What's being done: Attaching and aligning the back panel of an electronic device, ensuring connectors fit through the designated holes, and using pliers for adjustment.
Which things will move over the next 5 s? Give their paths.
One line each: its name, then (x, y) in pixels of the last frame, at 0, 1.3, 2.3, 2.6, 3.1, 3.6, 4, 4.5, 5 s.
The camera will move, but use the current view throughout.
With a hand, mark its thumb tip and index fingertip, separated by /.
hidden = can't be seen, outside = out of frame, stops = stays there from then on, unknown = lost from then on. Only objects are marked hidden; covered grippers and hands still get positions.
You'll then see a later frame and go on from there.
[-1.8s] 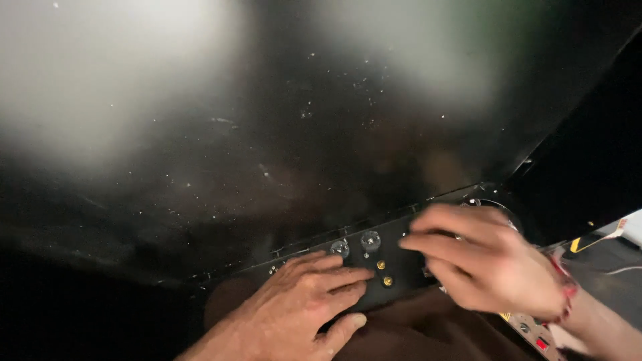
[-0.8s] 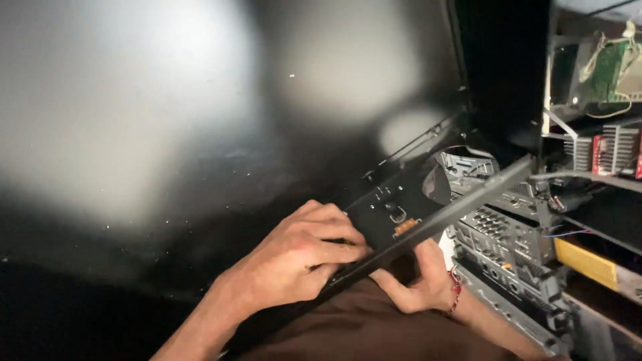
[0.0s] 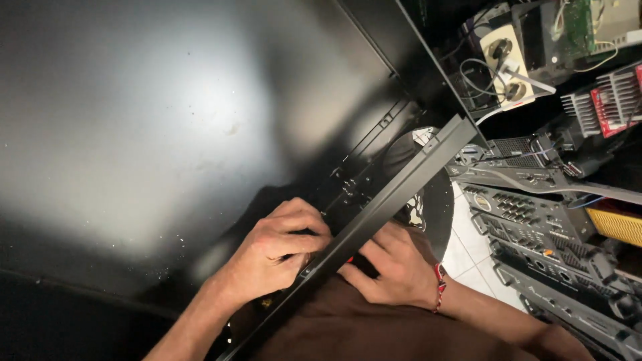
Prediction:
left hand: (325, 238)/(330, 254) (323, 241)/(337, 237) (326, 241)/(333, 207) (321, 237)/(335, 211) (319, 231)/(323, 201) (295, 214)/(305, 190) (312, 232)/(315, 206) (317, 234)/(317, 198) (313, 232)/(313, 194)
right hand: (336, 259)/(344, 241) (342, 258)/(360, 266) (335, 255)/(352, 255) (336, 256)/(354, 257) (331, 250)/(349, 258) (329, 251)/(337, 252) (331, 246)/(333, 242) (324, 247)/(327, 240) (320, 254)/(324, 243)

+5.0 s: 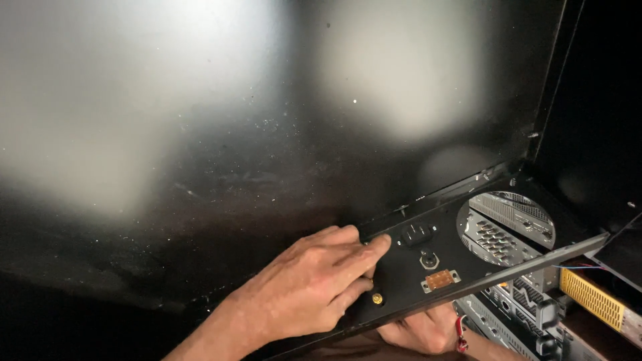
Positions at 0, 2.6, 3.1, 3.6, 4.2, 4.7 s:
left hand: (370, 282)/(387, 239) (114, 118)/(116, 108) unknown
right hand: (364, 301)/(371, 289) (409, 246)/(414, 239) (400, 303)/(399, 263) outside/(405, 301) outside/(433, 308) outside/(434, 303)

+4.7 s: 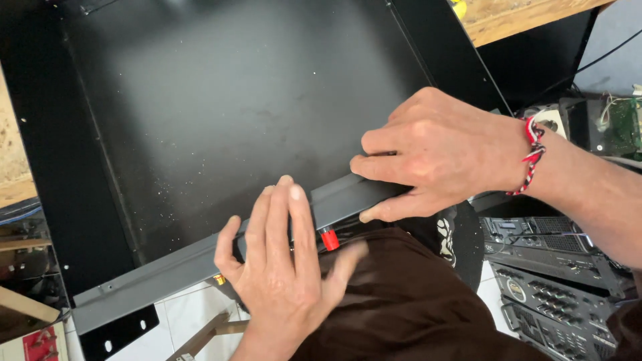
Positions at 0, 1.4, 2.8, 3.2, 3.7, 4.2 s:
red binding post: (329, 240) (329, 240) (336, 244) (336, 245) (344, 245) (348, 244)
left hand: (362, 239)/(296, 190) (334, 234)/(304, 197) (334, 242)/(338, 250) (334, 239)/(336, 246) (338, 243)/(359, 239) (352, 239)/(348, 226)
right hand: (362, 221)/(366, 165) (367, 194)/(394, 169) (303, 224)/(320, 225) (314, 225)/(324, 233) (287, 223)/(311, 224) (314, 223)/(334, 218)

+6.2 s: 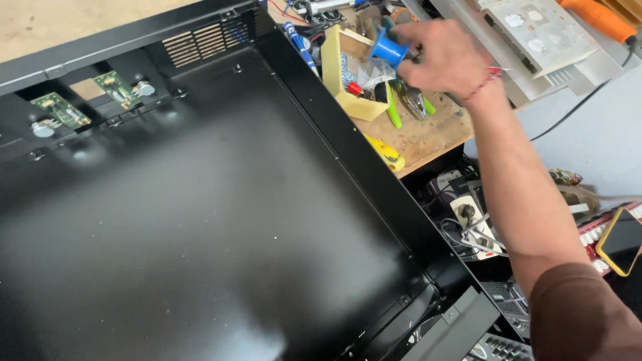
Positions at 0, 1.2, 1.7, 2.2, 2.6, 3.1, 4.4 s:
pliers with blue and tan handles: hidden hidden hidden (338, 278) outside (230, 346) (238, 341)

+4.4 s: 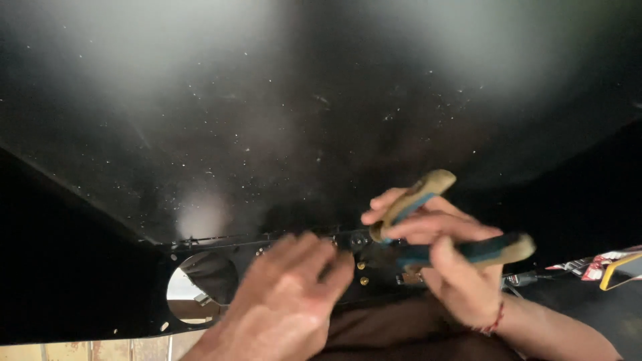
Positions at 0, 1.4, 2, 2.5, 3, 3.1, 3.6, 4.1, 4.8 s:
pliers with blue and tan handles: (431, 236) (434, 232) (415, 231) (414, 237) (417, 236) (420, 232) (421, 245) (413, 231) (412, 225)
left hand: (326, 287)/(348, 263) (350, 342)/(358, 288) stops
right hand: (440, 246)/(392, 241) (443, 257)/(397, 253) (415, 255)/(385, 265) (410, 243)/(374, 228) (416, 264)/(380, 261) (417, 260)/(386, 262) (390, 249)/(367, 228) (413, 259)/(379, 257) (405, 252)/(377, 231)

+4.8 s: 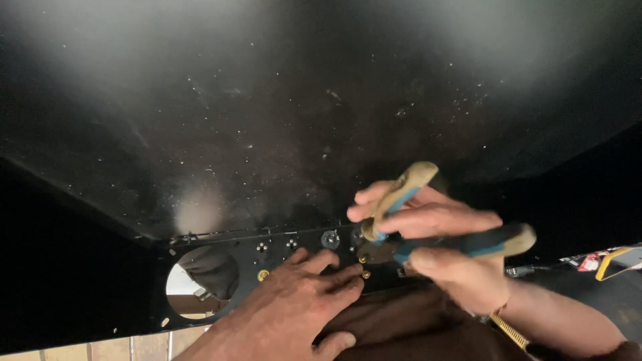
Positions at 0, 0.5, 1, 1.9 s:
right hand: (414, 259)/(385, 235) (425, 263)/(401, 265) (390, 264)/(365, 238) (397, 249)/(382, 231)

